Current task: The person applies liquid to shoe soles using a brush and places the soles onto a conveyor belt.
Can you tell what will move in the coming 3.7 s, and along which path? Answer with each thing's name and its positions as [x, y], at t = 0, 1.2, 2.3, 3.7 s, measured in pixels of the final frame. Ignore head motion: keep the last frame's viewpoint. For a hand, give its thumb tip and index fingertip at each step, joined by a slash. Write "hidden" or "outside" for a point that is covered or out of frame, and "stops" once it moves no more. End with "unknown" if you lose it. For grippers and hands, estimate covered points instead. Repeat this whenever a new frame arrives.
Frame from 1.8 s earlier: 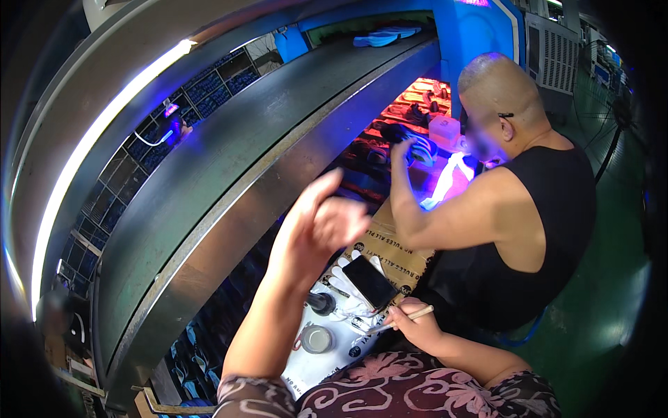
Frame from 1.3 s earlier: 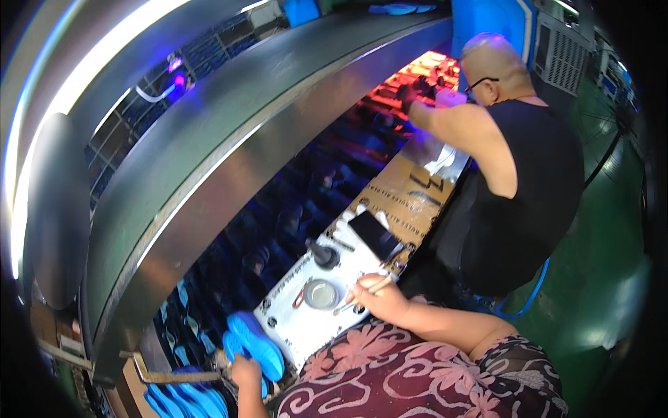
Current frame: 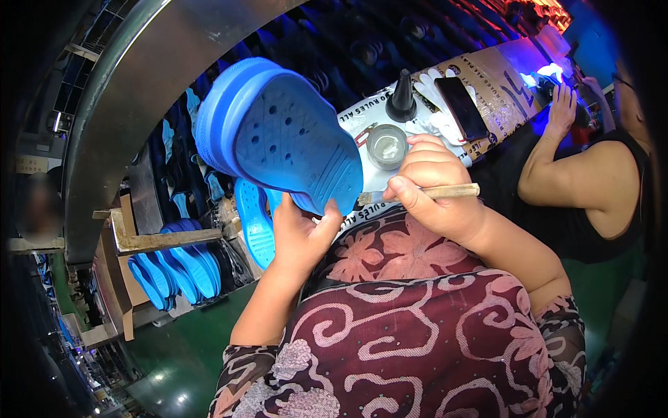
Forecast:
wooden-handled brush: [417, 193] [421, 194] [488, 177] [471, 161]
blue shoe sole: [280, 136] [272, 172] [333, 100] hidden
left hand: [332, 202]/[317, 178] [333, 204]/[326, 161] [349, 207]/[345, 133] [271, 205]/[259, 192]
right hand: [391, 184]/[400, 193] [394, 186]/[406, 194] [477, 156]/[468, 174] [467, 148]/[455, 162]

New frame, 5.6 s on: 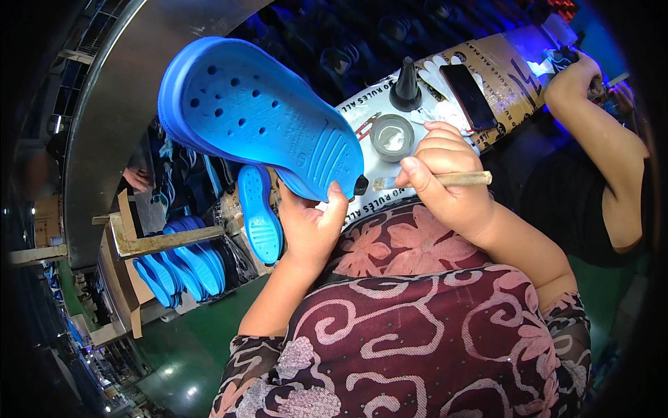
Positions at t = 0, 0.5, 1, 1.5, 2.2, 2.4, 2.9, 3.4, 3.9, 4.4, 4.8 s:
wooden-handled brush: [432, 181] [428, 187] [425, 185] [424, 188] [499, 165] [521, 159] [512, 154] [467, 158] [473, 163] [430, 180] [437, 185]
blue shoe sole: [261, 117] [260, 128] [244, 142] [238, 148] [415, 70] hidden hidden hidden hidden hidden hidden
blue shoe sole: [259, 214] [259, 214] [259, 214] [259, 214] [259, 214] [259, 214] [259, 214] [258, 204] [269, 151] [283, 111] [282, 117]
left hand: [334, 184]/[307, 159] [337, 184]/[304, 158] [340, 187]/[308, 162] [338, 188]/[314, 164] [417, 194]/[392, 96] unknown
right hand: [402, 166]/[412, 182] [395, 178]/[412, 184] [391, 181]/[405, 183] [390, 179]/[406, 185] [488, 143]/[487, 163] [512, 137]/[505, 153] [508, 135]/[499, 150] [453, 142]/[447, 162] [468, 137]/[452, 165] [395, 168]/[405, 186] [406, 167]/[415, 186]

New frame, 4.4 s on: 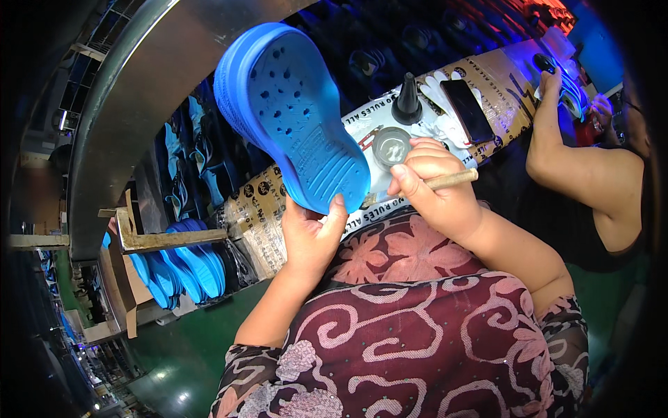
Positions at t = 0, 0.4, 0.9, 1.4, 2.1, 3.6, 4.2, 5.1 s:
wooden-handled brush: [426, 185] [432, 189] [422, 197] [423, 199] [477, 167] [263, 190] [247, 241] [310, 163]
blue shoe sole: [292, 118] [291, 123] [266, 137] [250, 155] [225, 109] hidden hidden hidden
stack of blue soles: [200, 263] [200, 263] [200, 263] [200, 263] [200, 263] [200, 263] [229, 259] [292, 206]
stack of blue soles: [183, 274] [183, 274] [183, 274] [183, 274] [183, 274] [183, 274] [202, 291] [230, 239]
blue shoe sole: hidden hidden hidden hidden hidden [205, 252] [235, 255] [286, 203]
blue shoe sole: hidden hidden hidden hidden hidden [183, 267] [213, 286] [241, 229]
left hand: [340, 197]/[319, 176] [343, 200]/[320, 177] [340, 200]/[322, 180] [338, 196]/[324, 179] [320, 185]/[298, 151] [175, 282]/[173, 286] [212, 275]/[220, 273] [255, 229]/[235, 218]
right hand: [394, 173]/[403, 191] [404, 171]/[412, 190] [396, 189]/[407, 195] [396, 189]/[406, 196] [460, 144]/[452, 167] [266, 195]/[258, 197] [240, 264]/[250, 234] [314, 176]/[318, 168]

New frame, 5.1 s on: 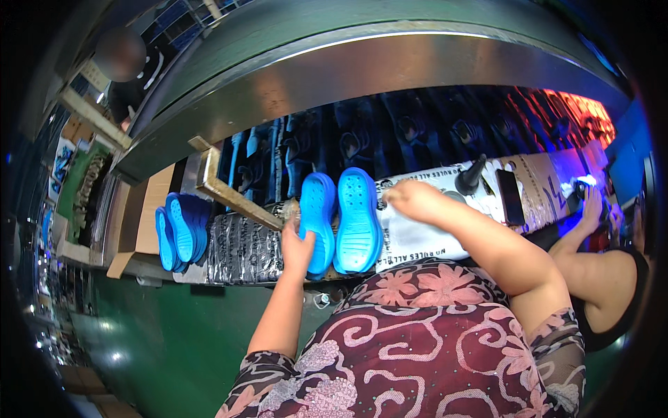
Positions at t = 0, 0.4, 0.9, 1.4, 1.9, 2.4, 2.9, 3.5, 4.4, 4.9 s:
wooden-handled brush: [390, 195] [495, 217] [467, 206] [489, 207] [475, 225] [476, 230] [470, 232] [466, 236] [506, 228] [516, 234]
stack of blue soles: [317, 224] [341, 220] stops
blue shoe sole: [357, 219] [356, 220] [358, 225] [375, 192] [386, 160] [389, 162] [388, 166] [381, 171] [390, 139] [409, 192]
blue shoe sole: [315, 224] [355, 222] stops
left hand: [310, 233]/[294, 216] [336, 236]/[328, 230] [340, 243]/[346, 240] [379, 228]/[368, 206] [407, 218]/[401, 198] [404, 220]/[405, 204] [406, 223]/[405, 205] [411, 222]/[413, 207] [412, 195]/[399, 165] [416, 216]/[417, 205]
right hand: [391, 206]/[393, 202] [512, 197]/[487, 208] [463, 198]/[464, 207] [485, 195]/[478, 204] [465, 217]/[462, 223] [461, 219]/[463, 226] [456, 223]/[461, 229] [451, 228]/[455, 233] [506, 211]/[497, 225] [528, 217]/[509, 229]

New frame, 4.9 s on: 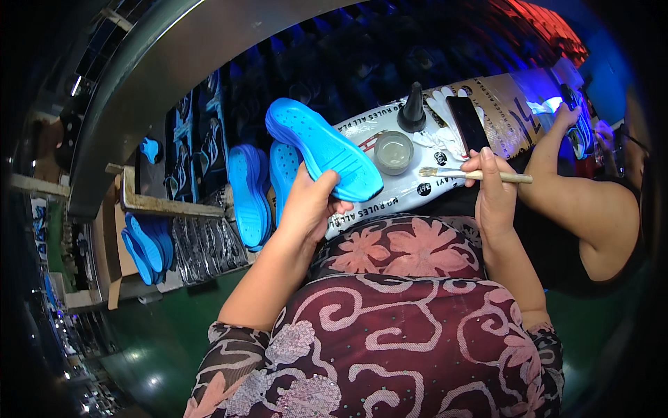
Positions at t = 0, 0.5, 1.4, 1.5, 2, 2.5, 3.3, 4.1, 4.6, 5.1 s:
wooden-handled brush: [475, 175] [479, 182] [480, 149] [490, 163] [497, 175] [480, 168] [445, 169] [414, 185] [417, 175] [411, 185]
blue shoe sole: [324, 149] [320, 151] [339, 134] [353, 137] hidden hidden hidden hidden hidden hidden
blue shoe sole: [247, 196] [247, 196] [247, 196] [247, 196] [247, 196] [247, 196] [259, 193] [283, 122] [290, 123] [292, 130]
left hand: [339, 175]/[342, 160] [338, 169]/[339, 160] [356, 161]/[357, 144] [355, 171]/[357, 146] unknown
right hand: [488, 151]/[465, 168] [489, 159]/[471, 175] [506, 144]/[473, 137] [509, 153]/[482, 150] [505, 164]/[488, 169] [483, 154]/[467, 161] [457, 150]/[439, 164] [397, 172]/[396, 186] [399, 157]/[397, 179] [390, 174]/[393, 183]

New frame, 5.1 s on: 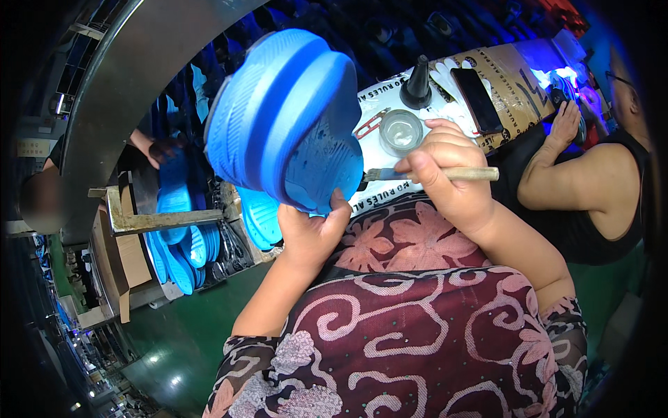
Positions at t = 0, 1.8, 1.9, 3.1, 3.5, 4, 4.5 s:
wooden-handled brush: [430, 175] [535, 169] [534, 168] [443, 126] [443, 124] [462, 128] [435, 182]
blue shoe sole: hidden hidden hidden [294, 184] [294, 185] [283, 141] [286, 105]
right hand: [406, 164]/[408, 173] [538, 149]/[521, 164] [538, 149]/[521, 163] [429, 113]/[429, 124] [423, 113]/[428, 125] [462, 105]/[446, 120] [410, 171]/[416, 180]

